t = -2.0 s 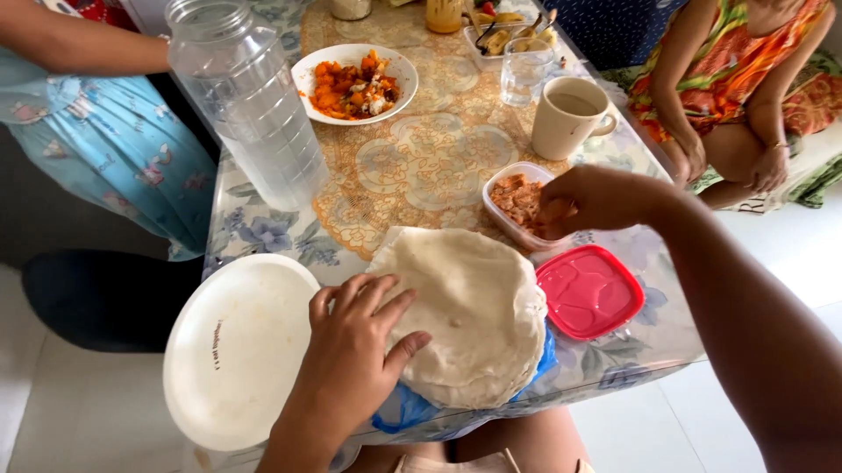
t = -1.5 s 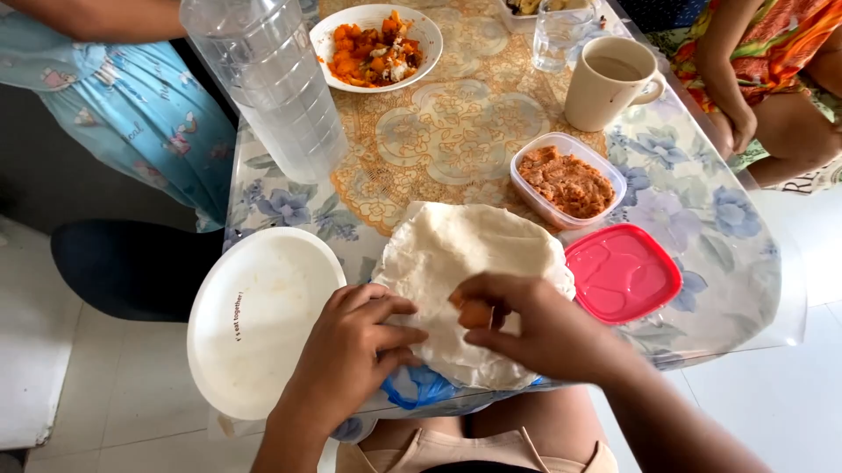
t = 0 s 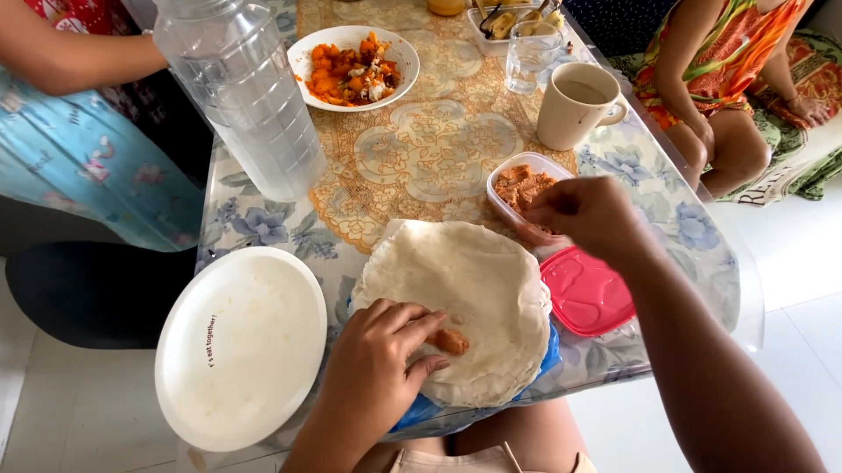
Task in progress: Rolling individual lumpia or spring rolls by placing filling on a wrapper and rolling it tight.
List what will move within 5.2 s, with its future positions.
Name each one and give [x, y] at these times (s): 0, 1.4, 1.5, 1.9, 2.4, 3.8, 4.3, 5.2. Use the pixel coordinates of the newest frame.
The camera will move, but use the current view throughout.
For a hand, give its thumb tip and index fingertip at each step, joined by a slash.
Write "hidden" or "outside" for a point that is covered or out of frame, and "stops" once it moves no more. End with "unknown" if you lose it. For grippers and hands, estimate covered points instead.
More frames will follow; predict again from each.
portion of orange meat filling: [449, 342] [467, 338] [469, 338] [466, 339] [468, 339] [458, 338] [460, 335] [501, 329]
left hand: [442, 365]/[443, 317] [460, 344]/[453, 341] [457, 350]/[461, 321] [433, 357]/[448, 336] [452, 359]/[439, 318] [399, 348]/[393, 318] [436, 354]/[424, 329] [482, 344]/[493, 322]
right hand: [540, 216]/[537, 209] [468, 350]/[466, 336] [475, 352]/[470, 335] [500, 347]/[492, 336] [502, 347]/[500, 332] [537, 205]/[534, 187] [505, 337]/[494, 316] [513, 343]/[505, 328]

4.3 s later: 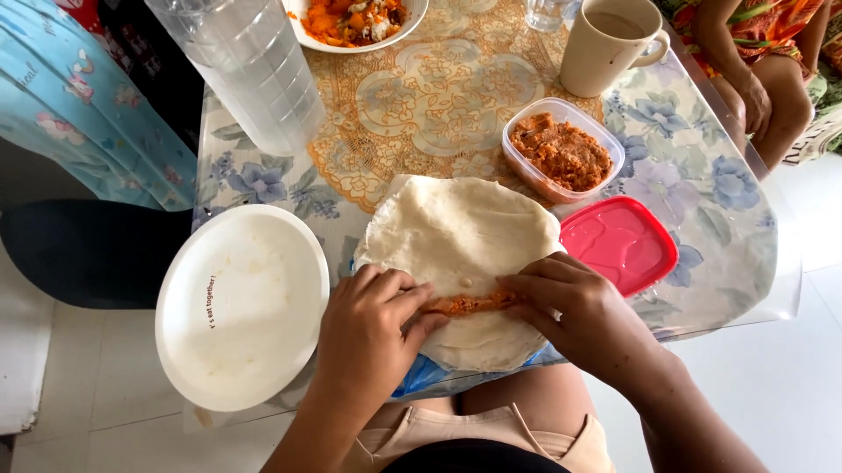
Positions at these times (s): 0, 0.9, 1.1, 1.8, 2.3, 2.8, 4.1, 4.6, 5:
thin lumpia wrapper (spring roll): [463, 260] [463, 260] [463, 260] [463, 260] [463, 260] [477, 267] [474, 267] [475, 264] [482, 265]
portion of orange meat filling: [470, 304] [515, 299] [501, 300] [483, 300] [500, 302] [488, 302] stops
left hand: [443, 322]/[431, 294] [493, 313]/[506, 290] [475, 316]/[492, 284] [441, 321]/[461, 293] [491, 314]/[495, 299] [381, 250]/[359, 235] [386, 214]/[374, 214] [416, 257]/[366, 218] [458, 251]/[439, 198]
right hand: [518, 305]/[508, 283] [527, 312]/[519, 296] [523, 312]/[518, 301] [501, 314]/[501, 291] [514, 310]/[509, 297] [540, 265]/[561, 251] [526, 307]/[518, 288] [527, 319]/[518, 286] [524, 315]/[514, 285]

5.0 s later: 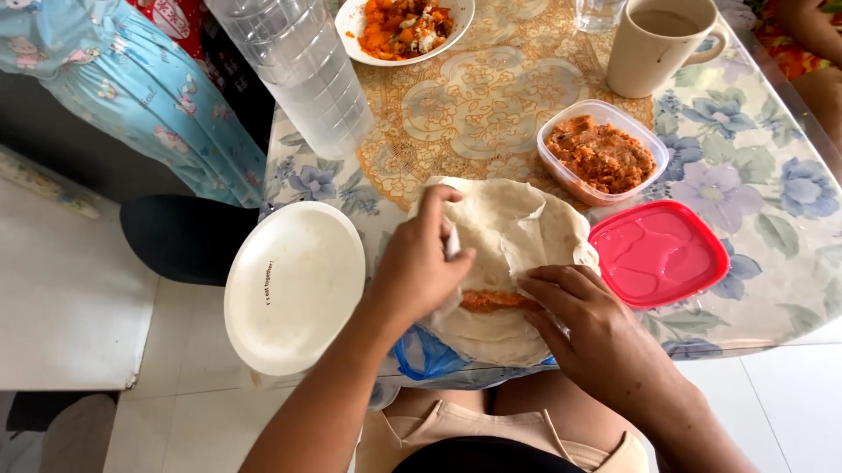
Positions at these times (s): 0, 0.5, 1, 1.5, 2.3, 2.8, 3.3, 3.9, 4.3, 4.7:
thin lumpia wrapper (spring roll): [495, 265] [493, 262] [484, 269] [489, 264] [489, 305] [489, 301] [487, 281] [481, 261] [502, 256] [502, 253]
left hand: [472, 251]/[454, 200] [417, 328]/[451, 330] [449, 277]/[443, 274] [435, 266]/[452, 256] [443, 335]/[474, 319] [448, 332]/[457, 310] [451, 273]/[455, 265] [447, 252]/[441, 232] [464, 282]/[483, 250] [484, 295]/[485, 249]
right hand: [533, 315]/[525, 285] [555, 335]/[543, 310] [517, 325]/[518, 310] [534, 273]/[526, 258] [535, 335]/[529, 321] [549, 327]/[538, 307] [547, 303]/[523, 283] [537, 271]/[521, 262] [539, 255]/[528, 248] [646, 285]/[655, 241]

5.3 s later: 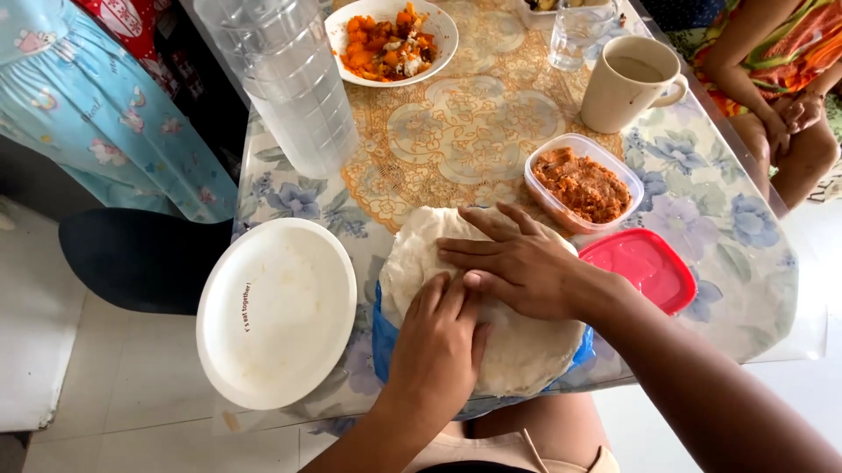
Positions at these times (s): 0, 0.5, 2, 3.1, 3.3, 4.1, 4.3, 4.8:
thin lumpia wrapper (spring roll): [460, 273] [482, 278] [485, 231] [472, 293] [477, 295] [513, 326] [505, 316] [302, 274]
left hand: [488, 328]/[474, 283] [459, 302]/[467, 285] [470, 230]/[474, 225] [452, 310]/[466, 290] [453, 306]/[465, 291] [488, 335]/[498, 301] [472, 339]/[487, 315] [293, 250]/[267, 233]
right hand: [467, 281]/[444, 252] [508, 267]/[486, 245] [503, 259]/[489, 224] [491, 298]/[485, 286] [493, 293]/[500, 286] [532, 330]/[540, 296] [538, 336]/[544, 318] [569, 320]/[573, 300]

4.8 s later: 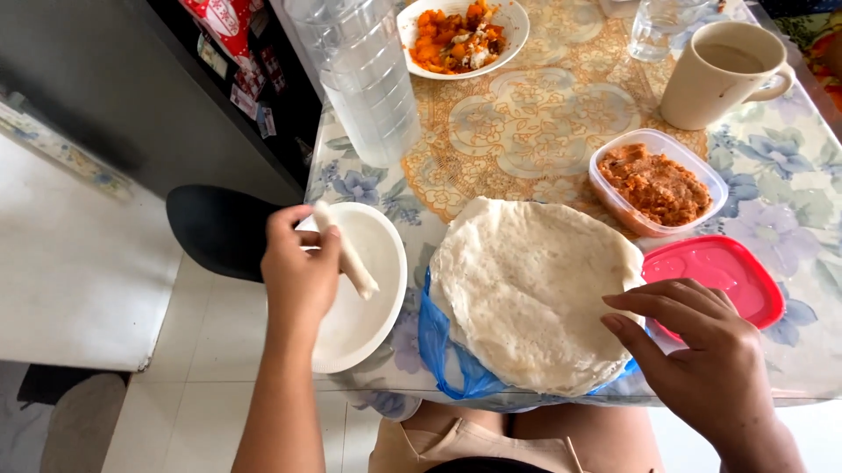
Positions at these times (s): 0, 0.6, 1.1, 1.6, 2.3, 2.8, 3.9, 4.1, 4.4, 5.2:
thin round lumpia wrapper: [533, 296] [533, 296] [548, 275] [567, 277] [539, 250] [461, 82] [524, 268] [529, 262] [524, 260] [527, 267]
left hand: [340, 229]/[318, 212] [477, 311]/[469, 294] [609, 362]/[586, 339] [611, 329]/[598, 324] [505, 175]/[495, 169] outside [558, 314]/[546, 264] [568, 303]/[576, 255] [576, 292]/[568, 275] [545, 304]/[554, 284]
right hand: [613, 322]/[620, 301] [643, 291]/[650, 275] [621, 290]/[633, 291] [631, 276]/[642, 280] [540, 318]/[551, 276] [531, 311]/[549, 236] [601, 297]/[590, 288] [598, 307]/[591, 293] [588, 315]/[580, 297] [587, 295]/[572, 291]

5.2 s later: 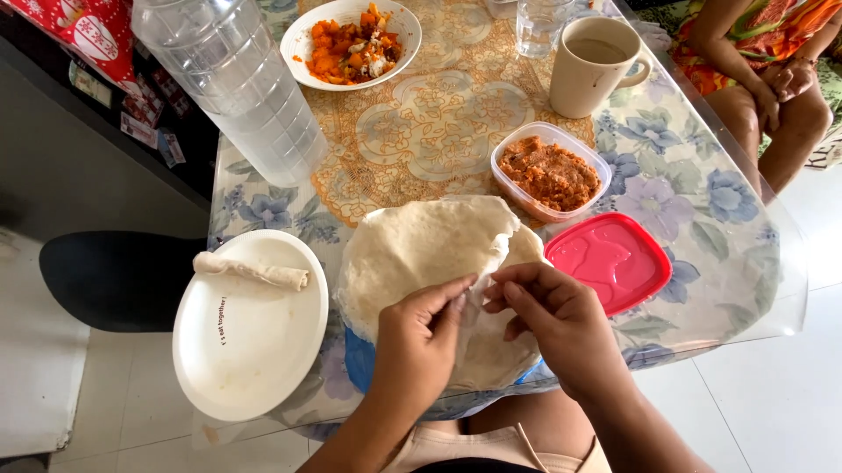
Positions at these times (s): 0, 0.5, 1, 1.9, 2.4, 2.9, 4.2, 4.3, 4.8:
thin round lumpia wrapper: [428, 269] [427, 267] [426, 272] [428, 264] [419, 261] [420, 260] [445, 280] [445, 280] [449, 287]
left hand: [468, 301]/[476, 279] [482, 315]/[476, 282] [466, 314]/[475, 295] [486, 303]/[477, 271] [459, 301]/[471, 273] [450, 307]/[472, 263] [432, 284]/[445, 256] [422, 279]/[435, 251] [426, 264]/[428, 240]
right hand: [508, 286]/[496, 284] [491, 317]/[487, 292] [491, 311]/[492, 309] [487, 303]/[493, 306] [483, 286]/[492, 287] [488, 277]/[496, 267] [501, 265]/[504, 242] [502, 262]/[501, 240] [515, 255]/[502, 261]

